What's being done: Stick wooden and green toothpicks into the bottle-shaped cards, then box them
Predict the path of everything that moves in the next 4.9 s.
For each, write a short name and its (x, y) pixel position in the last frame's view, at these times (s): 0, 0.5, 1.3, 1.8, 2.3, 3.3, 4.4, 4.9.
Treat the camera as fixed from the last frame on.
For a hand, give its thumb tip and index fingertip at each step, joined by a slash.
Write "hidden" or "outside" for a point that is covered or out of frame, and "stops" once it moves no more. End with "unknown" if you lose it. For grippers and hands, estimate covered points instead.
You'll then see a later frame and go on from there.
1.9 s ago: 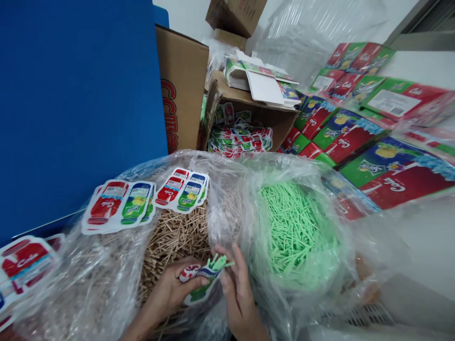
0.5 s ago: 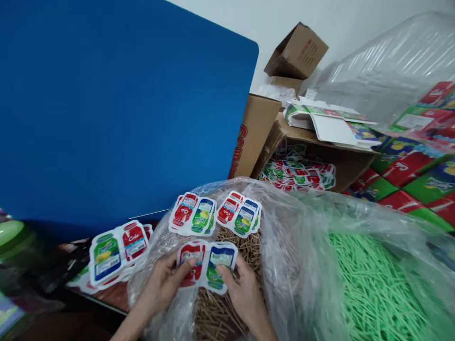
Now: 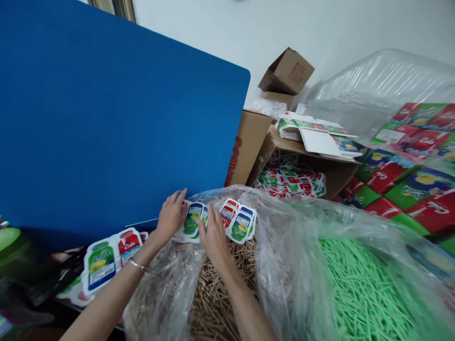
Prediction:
red and green bottle-shaped card pouch: (235, 220) (233, 217) (232, 285) (190, 283) (191, 285) (188, 284) (243, 330) outside
left hand: (187, 203)/(188, 190) (230, 206)/(227, 201) (238, 268)/(231, 264) (188, 270)/(185, 268) (190, 272)/(187, 268) (184, 273)/(181, 268) (241, 300)/(242, 290) (229, 328)/outside
right hand: (200, 219)/(204, 203) (228, 303)/(218, 293) (252, 277)/(245, 274) outside outside outside/(208, 318) (234, 327)/(230, 315) (244, 286)/(237, 287)

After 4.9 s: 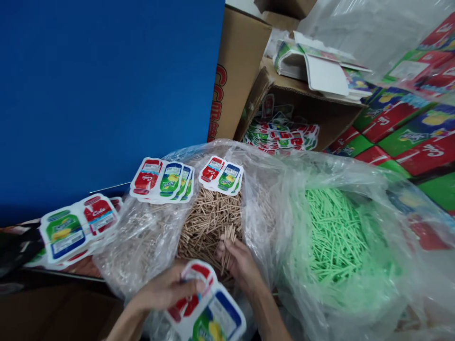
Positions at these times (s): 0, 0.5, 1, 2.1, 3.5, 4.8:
red and green bottle-shaped card pouch: (206, 305) (216, 311) (171, 273) (191, 268) (221, 288) (210, 283)
bunch of wooden toothpicks: (228, 242) (222, 245) (229, 252) (238, 268) (242, 255) hidden
left hand: (208, 277)/(205, 287) (216, 291)/(209, 303) (173, 263)/(167, 267) (191, 252)/(187, 264) (219, 284)/(215, 287) (208, 265)/(210, 283)
right hand: (224, 239)/(218, 240) (218, 249)/(213, 250) (229, 255)/(219, 249) (236, 268)/(227, 263) (241, 251)/(230, 249) (221, 283)/(215, 254)

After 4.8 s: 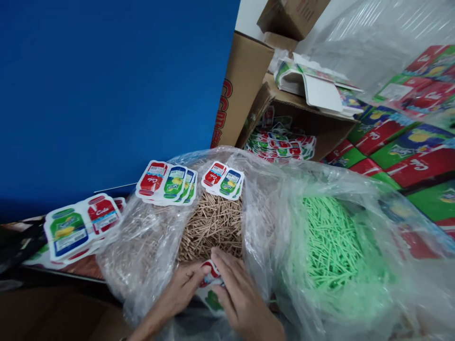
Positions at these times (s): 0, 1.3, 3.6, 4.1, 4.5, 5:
red and green bottle-shaped card pouch: (212, 284) (258, 261) (262, 250) (353, 281) (332, 299) (265, 245)
bunch of green toothpicks: hidden hidden hidden hidden (361, 266) (330, 265)
right hand: (223, 284)/(218, 254) (275, 262)/(276, 244) (349, 260)/(332, 254) unknown

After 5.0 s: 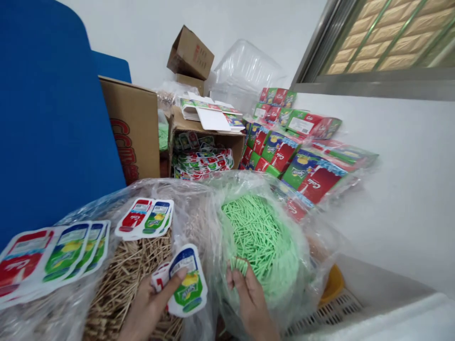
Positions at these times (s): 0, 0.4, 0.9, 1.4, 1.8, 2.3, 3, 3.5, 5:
red and green bottle-shaped card pouch: (181, 281) (125, 334) (122, 337) (129, 334) (144, 332) outside (159, 327) outside (113, 323)
bunch of green toothpicks: (240, 266) (180, 308) (168, 306) (172, 302) (178, 290) (181, 279) (178, 283) (178, 288) hidden
left hand: (189, 268)/(187, 272) (135, 312)/(131, 313) (129, 316)/(132, 326) (136, 316)/(134, 333) (143, 327)/(140, 339) (149, 323)/outside (154, 333)/outside (156, 338)/(151, 339) (80, 327)/(97, 321)
right hand: (237, 268)/(226, 265) (178, 313)/(166, 314) (165, 312)/(157, 312) (169, 308)/(162, 307) (174, 295)/(166, 295) (178, 277)/(173, 277) (174, 276)/(169, 280) (172, 289)/(156, 301) (130, 308)/(132, 306)

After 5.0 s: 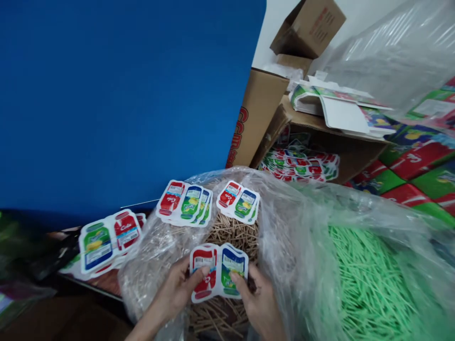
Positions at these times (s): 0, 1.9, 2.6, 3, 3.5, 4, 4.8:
red and green bottle-shaped card pouch: (218, 272) (191, 201) stops
red and green bottle-shaped card pouch: (237, 200) (240, 203) (236, 199) (237, 198) (236, 216) (197, 327) (195, 314)
left hand: (211, 266)/(213, 265) (231, 192)/(228, 185) (229, 188)/(226, 183) (231, 189)/(228, 184) (225, 198)/(226, 213) (199, 317)/(194, 327) (196, 304)/(192, 312)
right hand: (233, 272)/(229, 269) (202, 261)/(196, 243) (226, 280)/(219, 264) (229, 279)/(223, 263) (264, 263)/(272, 241) (225, 317)/(215, 316) (260, 312)/(245, 294)

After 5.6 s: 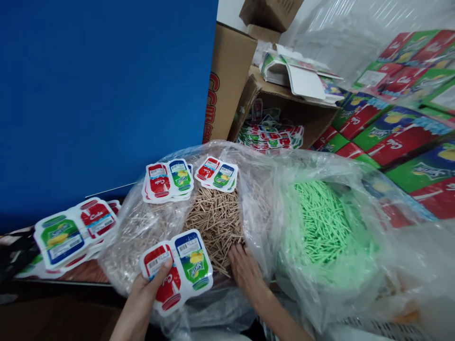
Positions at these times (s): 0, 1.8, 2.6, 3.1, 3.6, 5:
red and green bottle-shaped card pouch: (176, 270) (225, 303) (229, 286) (231, 283) hidden (194, 256)
bunch of wooden toothpicks: hidden (221, 249) hidden hidden (225, 246) (240, 257)
left hand: (177, 259)/(175, 257) (217, 291)/(218, 301) (218, 265)/(234, 260) (221, 258)/(233, 248) unknown
right hand: (239, 266)/(223, 251) (218, 252)/(210, 253) unknown

